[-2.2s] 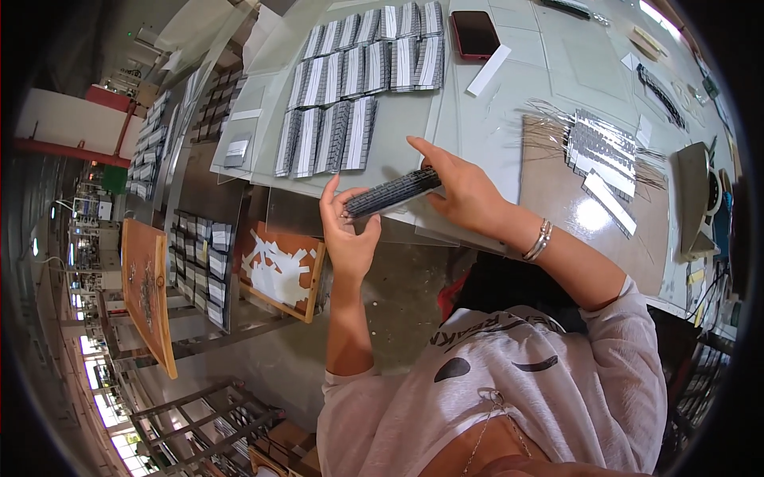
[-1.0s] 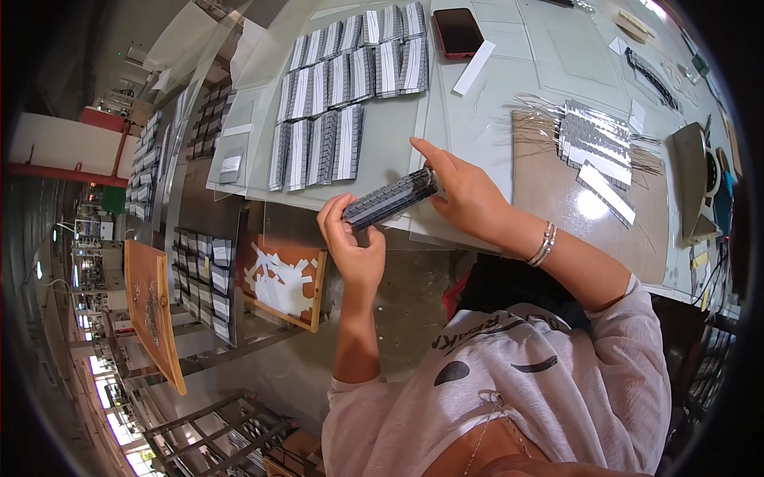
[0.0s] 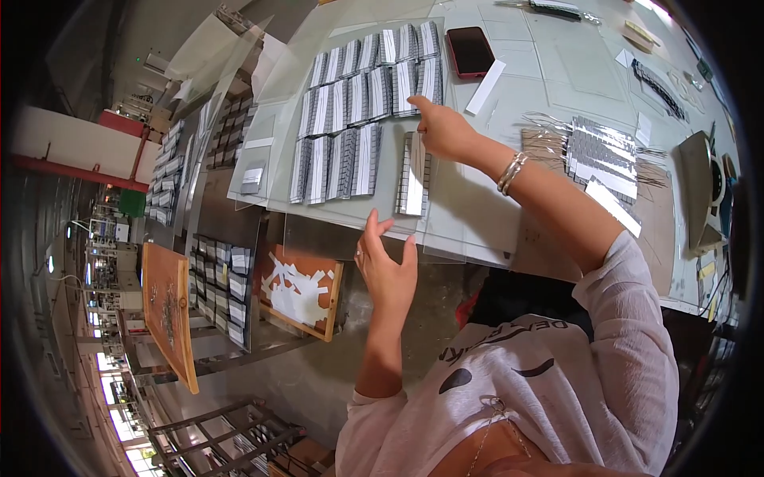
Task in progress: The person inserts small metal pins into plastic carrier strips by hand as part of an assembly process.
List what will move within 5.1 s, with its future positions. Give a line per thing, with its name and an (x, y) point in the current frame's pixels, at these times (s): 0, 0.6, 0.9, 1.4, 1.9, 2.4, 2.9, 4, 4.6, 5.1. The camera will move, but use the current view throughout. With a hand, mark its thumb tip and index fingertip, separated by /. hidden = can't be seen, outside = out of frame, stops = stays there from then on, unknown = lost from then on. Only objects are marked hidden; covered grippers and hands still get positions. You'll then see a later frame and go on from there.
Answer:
stack of grey and white carrier strips: (413, 174) (406, 163) (395, 157) stops
grey and white carrier strip: (614, 207) (614, 207) (614, 207) (614, 207) (591, 254) (588, 257) (588, 256) (594, 255) stops
left hand: (410, 241)/(372, 211) (423, 229)/(389, 198) (420, 223)/(383, 193) (407, 240)/(391, 218) (555, 307)/(571, 291) (582, 301)/(600, 273) (581, 295)/(599, 273) (584, 291)/(606, 271) (589, 290)/(598, 270) (591, 285)/(603, 270)
right hand: (427, 138)/(412, 103) (436, 167)/(417, 127) (423, 170)/(402, 126) (562, 240)/(562, 223) (592, 305)/(600, 277) (628, 296)/(637, 295) (646, 277)/(658, 262) (619, 291)/(631, 292) (585, 259)/(590, 248) (604, 254)/(607, 248)

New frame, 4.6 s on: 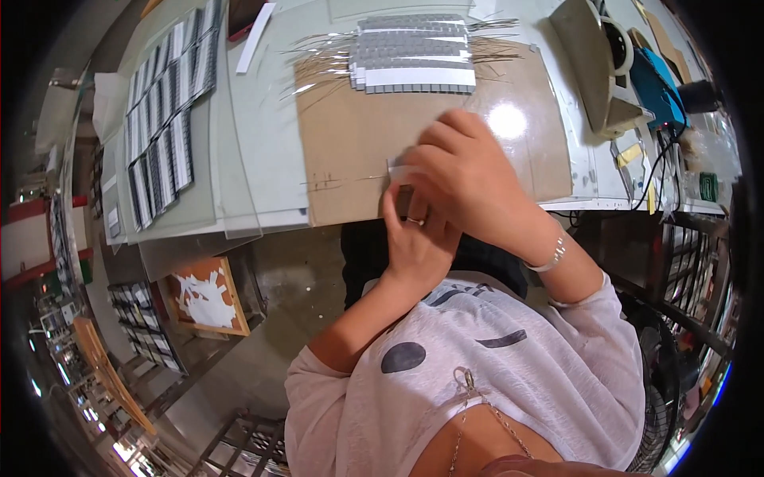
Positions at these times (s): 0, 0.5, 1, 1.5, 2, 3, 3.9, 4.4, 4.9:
right hand: (418, 183)/(416, 169) (446, 168)/(447, 160) (480, 163)/(457, 132) (439, 188)/(389, 139) (468, 187)/(435, 138) (470, 204)/(479, 173) (640, 122)/(643, 123) (527, 172)/(535, 143) (478, 174)/(486, 169)

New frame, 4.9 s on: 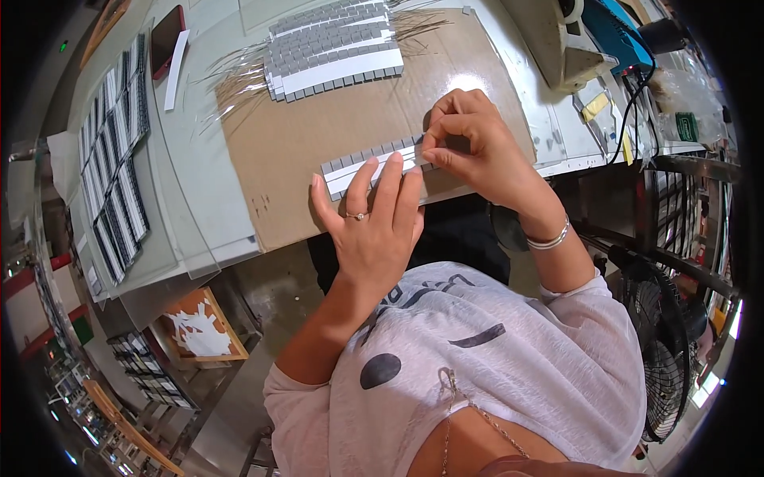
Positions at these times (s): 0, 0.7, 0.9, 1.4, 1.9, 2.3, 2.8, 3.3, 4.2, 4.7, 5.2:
grey and white carrier strip: (381, 166) (395, 202) (326, 233) (174, 250) (174, 236) (179, 232) (175, 241) stops
grey and white carrier strip: (343, 74) (343, 74) (343, 74) (343, 74) (343, 74) (359, 105) (361, 149) (367, 168) stops
left hand: (411, 211)/(412, 175) (406, 220)/(412, 221) (357, 245)/(360, 232) (210, 252)/(178, 240) (239, 253)/(177, 239) (234, 244)/(173, 231) (403, 220)/(397, 180) (398, 218)/(400, 181) (395, 217)/(402, 179) (394, 215)/(403, 180) (394, 209)/(402, 185)
right hand: (427, 157)/(434, 150) (404, 134)/(401, 125) (405, 135)/(396, 128) (386, 158)/(371, 151) (352, 152)/(335, 129) (345, 205)/(336, 138) (457, 174)/(457, 157) (435, 195)/(441, 184) (455, 166)/(429, 148) (451, 165)/(431, 150) (427, 171)/(410, 159)

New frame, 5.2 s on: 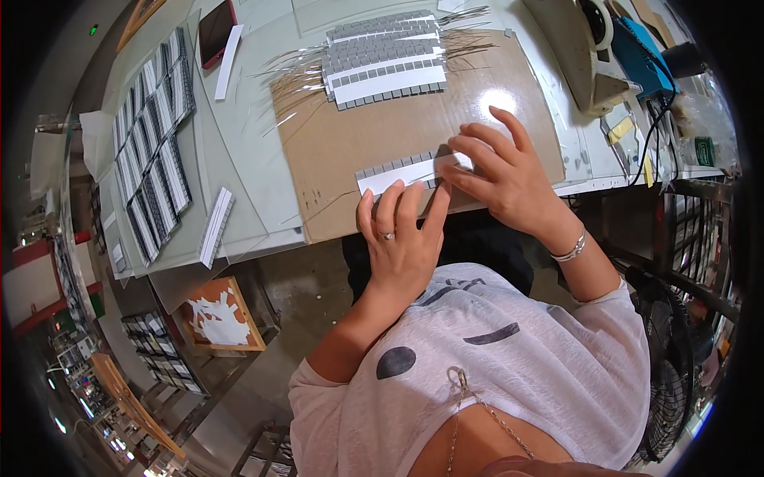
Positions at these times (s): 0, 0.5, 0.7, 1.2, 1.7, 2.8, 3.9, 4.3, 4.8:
grey and white carrier strip: (412, 174) (405, 181) (422, 169) (406, 174) (406, 175) (407, 175) (404, 176) (412, 178) (362, 237)
left hand: (431, 215)/(442, 193) (437, 216)/(434, 187) (441, 212)/(433, 176) (432, 211)/(439, 191) (429, 215)/(438, 195) (421, 225)/(422, 192) (431, 213)/(432, 191) (433, 218)/(440, 195) (382, 249)/(382, 239)
right hand: (466, 182)/(451, 170) (388, 190)/(376, 171) (344, 201)/(349, 190) (445, 163)/(450, 158) (445, 166)/(451, 162) (630, 99)/(634, 98) (445, 169)/(453, 162) (447, 144)/(450, 131) (425, 92)/(402, 71)

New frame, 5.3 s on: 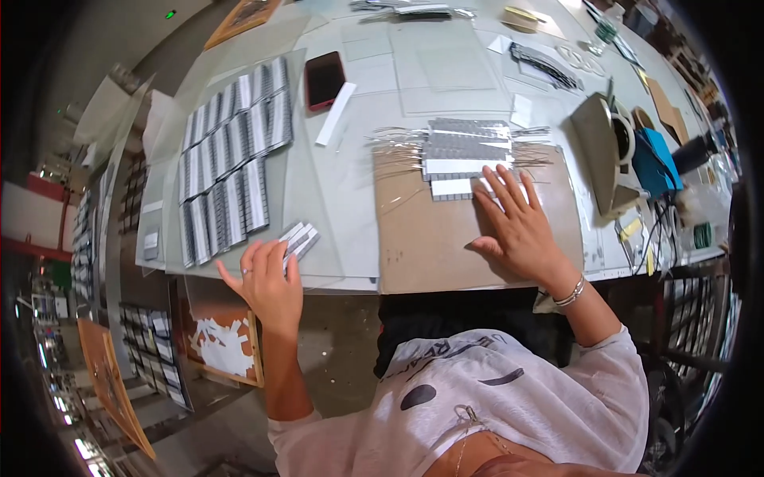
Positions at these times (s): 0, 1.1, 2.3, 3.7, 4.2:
grey and white carrier strip: (470, 187) (478, 247) stops
left hand: (289, 257)/(286, 247) (480, 295)/(487, 259) (480, 297)/(492, 262) (483, 282)/(492, 264) (482, 284)/(493, 262)
right hand: (472, 243)/(483, 191) (518, 266)/(527, 251) (532, 267)/(531, 248) (502, 246)/(507, 242) (526, 248)/(527, 237)

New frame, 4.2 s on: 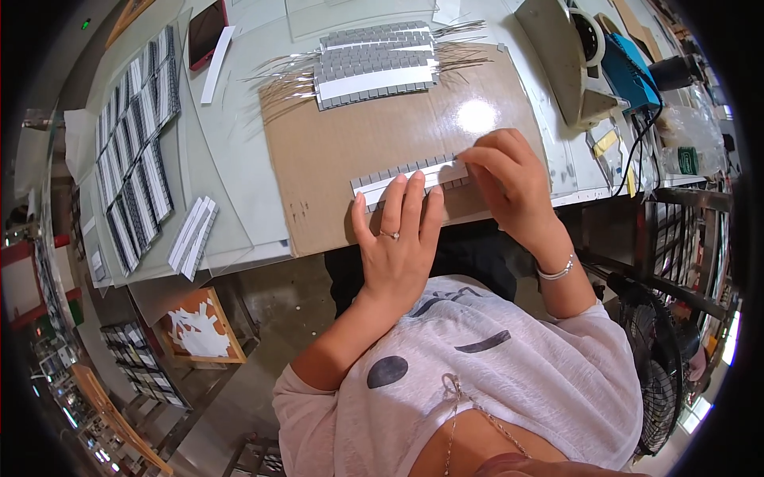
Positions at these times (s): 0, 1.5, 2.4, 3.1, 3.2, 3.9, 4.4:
right hand: (471, 174)/(469, 160) (467, 185)/(447, 171) (599, 147)/(602, 141) (450, 196)/(460, 195) (450, 194)/(460, 193) (442, 177)/(448, 170) (436, 143)/(440, 129)

